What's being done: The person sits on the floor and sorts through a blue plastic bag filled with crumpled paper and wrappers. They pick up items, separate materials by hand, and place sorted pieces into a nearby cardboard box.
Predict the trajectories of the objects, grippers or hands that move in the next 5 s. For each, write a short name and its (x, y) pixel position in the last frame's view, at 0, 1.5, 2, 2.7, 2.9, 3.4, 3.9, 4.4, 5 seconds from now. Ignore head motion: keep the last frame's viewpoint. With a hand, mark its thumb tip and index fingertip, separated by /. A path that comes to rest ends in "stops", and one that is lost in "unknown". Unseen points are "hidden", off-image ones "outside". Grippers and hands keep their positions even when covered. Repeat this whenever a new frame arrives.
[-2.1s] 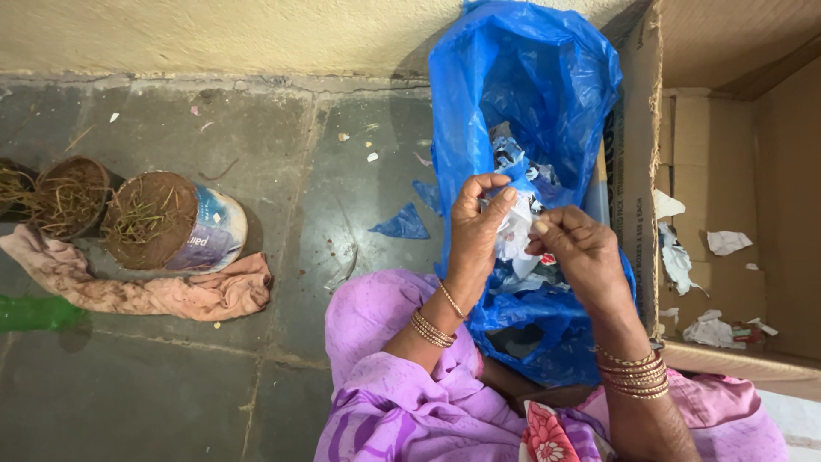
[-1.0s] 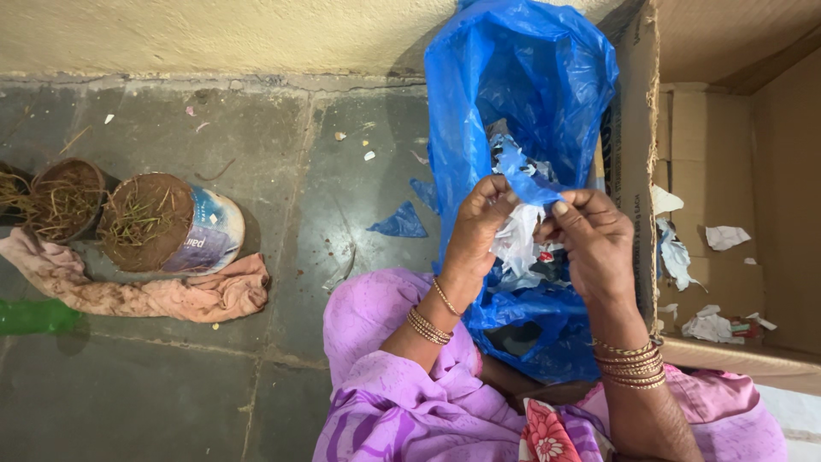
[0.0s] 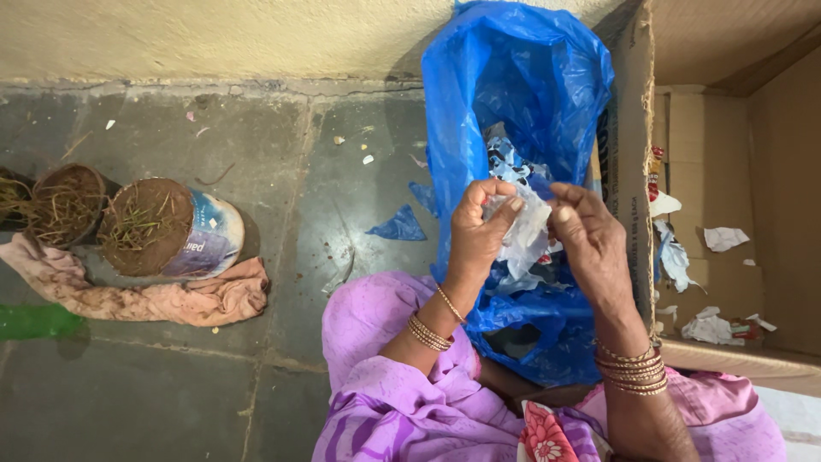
crumpled white paper: (523, 231) (543, 200) (547, 206) (546, 193) (553, 193) (567, 198) hidden hidden hidden
clear plastic piece with white label: hidden hidden hidden hidden hidden hidden (551, 205) (568, 170) hidden
silver and red foil wrapper: hidden (499, 205) (503, 224) (508, 231) (505, 227) (491, 217) (492, 218) (497, 218) (515, 222)
left hand: (520, 202)/(510, 192) (509, 202)/(501, 184) (503, 200)/(506, 186) (507, 197)/(513, 190) (499, 193)/(505, 189) (478, 193)/(487, 196) (483, 191)/(490, 196) (497, 196)/(499, 196) (524, 211)/(521, 214)
right hand: (560, 210)/(556, 188) (585, 196)/(583, 189) (586, 198)/(585, 188) (581, 193)/(579, 190) (591, 192)/(587, 194) (603, 189)/(600, 200) (596, 204)/(613, 185) (602, 196)/(612, 195) (542, 219)/(544, 190)

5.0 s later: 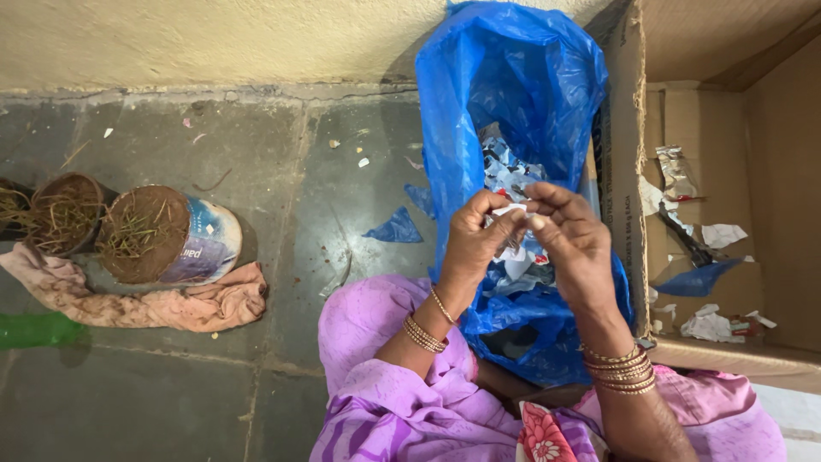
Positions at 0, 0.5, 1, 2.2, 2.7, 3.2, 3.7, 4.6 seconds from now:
silver and red foil wrapper: (512, 223) (517, 233) (508, 218) (570, 215) (518, 254) stops
left hand: (519, 212)/(516, 215) (520, 213)/(524, 215) (503, 208)/(496, 169) (502, 204)/(511, 185) (474, 183)/(493, 177) (472, 178)/(491, 175) (472, 173)/(492, 171) (466, 174)/(487, 172)
right hand: (537, 221)/(539, 191) (543, 219)/(540, 207) (565, 201)/(573, 177) (624, 194)/(632, 186) (771, 149)/(790, 131) (652, 161)/(682, 137) (622, 191)/(628, 162) (679, 241)/(712, 240)

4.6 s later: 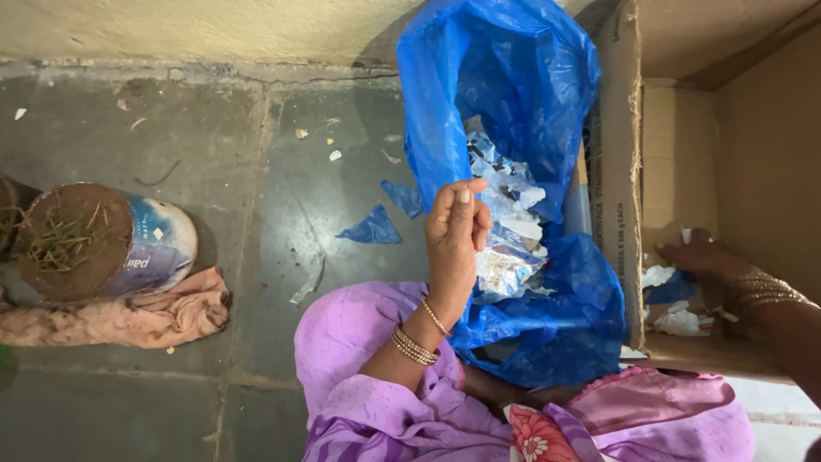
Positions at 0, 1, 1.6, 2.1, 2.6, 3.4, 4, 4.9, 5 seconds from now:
blue plastic scrap: (670, 290) hidden hidden (558, 202) hidden hidden hidden hidden hidden
silver-gold foil wrapper: hidden hidden hidden (515, 215) (514, 216) (500, 282) (500, 282) hidden hidden
left hand: (463, 191)/(483, 186) (462, 194)/(483, 189) (464, 193)/(482, 189) (517, 239)/(516, 190) (502, 195)/(506, 206) (495, 191)/(501, 191) (494, 191)/(498, 192) (529, 225)/(522, 218) (528, 227)/(524, 215)
right hand: (656, 242)/(684, 239) (575, 303)/(577, 291) (634, 247)/(629, 239) (505, 250)/(508, 231) (486, 276)/(488, 253) (579, 221)/(608, 178) (544, 212)/(571, 178) (551, 203)/(546, 203) (553, 202)/(549, 201)

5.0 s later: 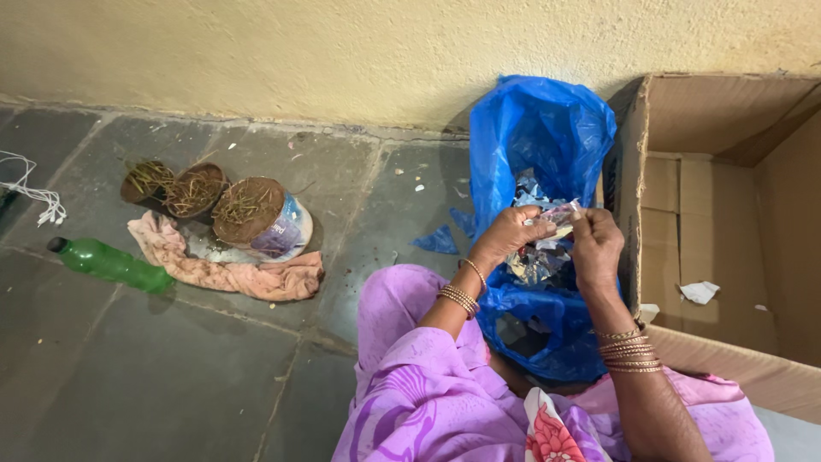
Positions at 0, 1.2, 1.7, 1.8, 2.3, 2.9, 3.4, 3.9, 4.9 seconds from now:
blue plastic scrap: hidden hidden hidden (539, 233) (551, 227) (550, 191) hidden hidden hidden
left hand: (554, 228)/(554, 226) (554, 233)/(552, 236) (542, 218)/(543, 223) (542, 219)/(542, 223) (542, 215)/(542, 220) (547, 221)/(545, 228) (550, 227)/(548, 232) (541, 212)/(554, 203) (531, 201)/(552, 207)
right hand: (576, 214)/(574, 216) (606, 207)/(596, 206) (543, 231)/(541, 213) (546, 229)/(545, 219) (581, 218)/(580, 218) (573, 216)/(563, 206) (552, 224)/(550, 216) (538, 228)/(536, 219) (546, 224)/(545, 226)

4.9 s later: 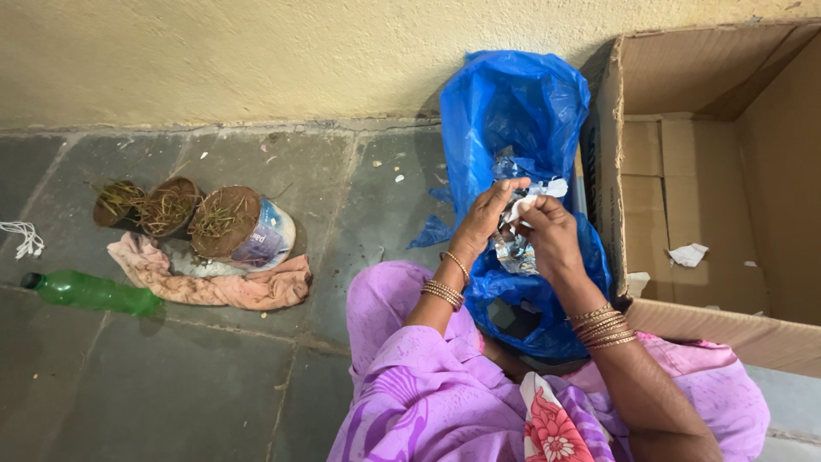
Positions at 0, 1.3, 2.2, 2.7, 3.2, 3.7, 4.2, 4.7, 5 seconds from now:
right hand: (524, 205)/(523, 206) (533, 201)/(529, 192) (556, 196)/(555, 200) (548, 200)/(568, 184) (516, 208)/(527, 183) (540, 204)/(540, 194) (507, 216)/(511, 202) (514, 211)/(510, 202) (517, 210)/(516, 209)

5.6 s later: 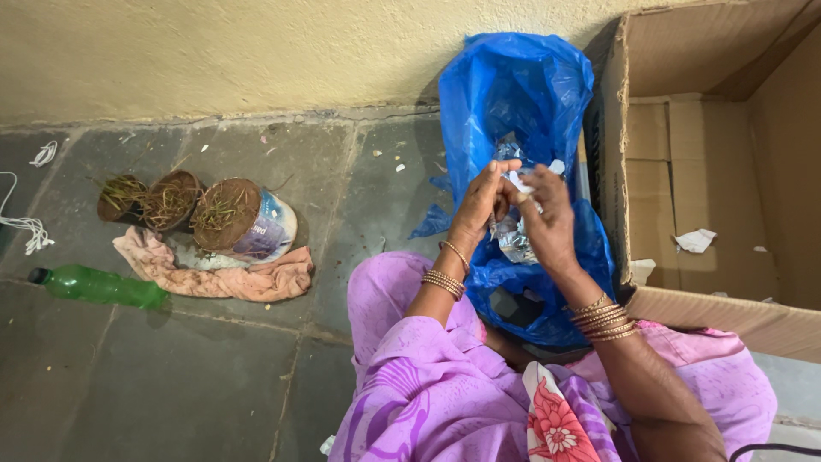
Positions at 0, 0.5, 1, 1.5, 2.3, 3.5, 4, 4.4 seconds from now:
white paper scrap: (695, 240) (695, 240) (695, 240) (695, 240) hidden (629, 106) (503, 163) (503, 163)
left hand: (493, 161)/(518, 165) (480, 160)/(515, 163) (481, 160)/(513, 156) (485, 162)/(519, 159) (470, 166)/(515, 161) (493, 165)/(524, 159) (483, 165)/(515, 159) (477, 162)/(510, 154)
right hand: (519, 201)/(524, 181) (495, 229)/(496, 201) (562, 185)/(563, 165) (701, 163)/(719, 151) (656, 294)/(638, 274) (641, 128)/(643, 120) (694, 251)/(712, 254) (689, 316)/(698, 319)

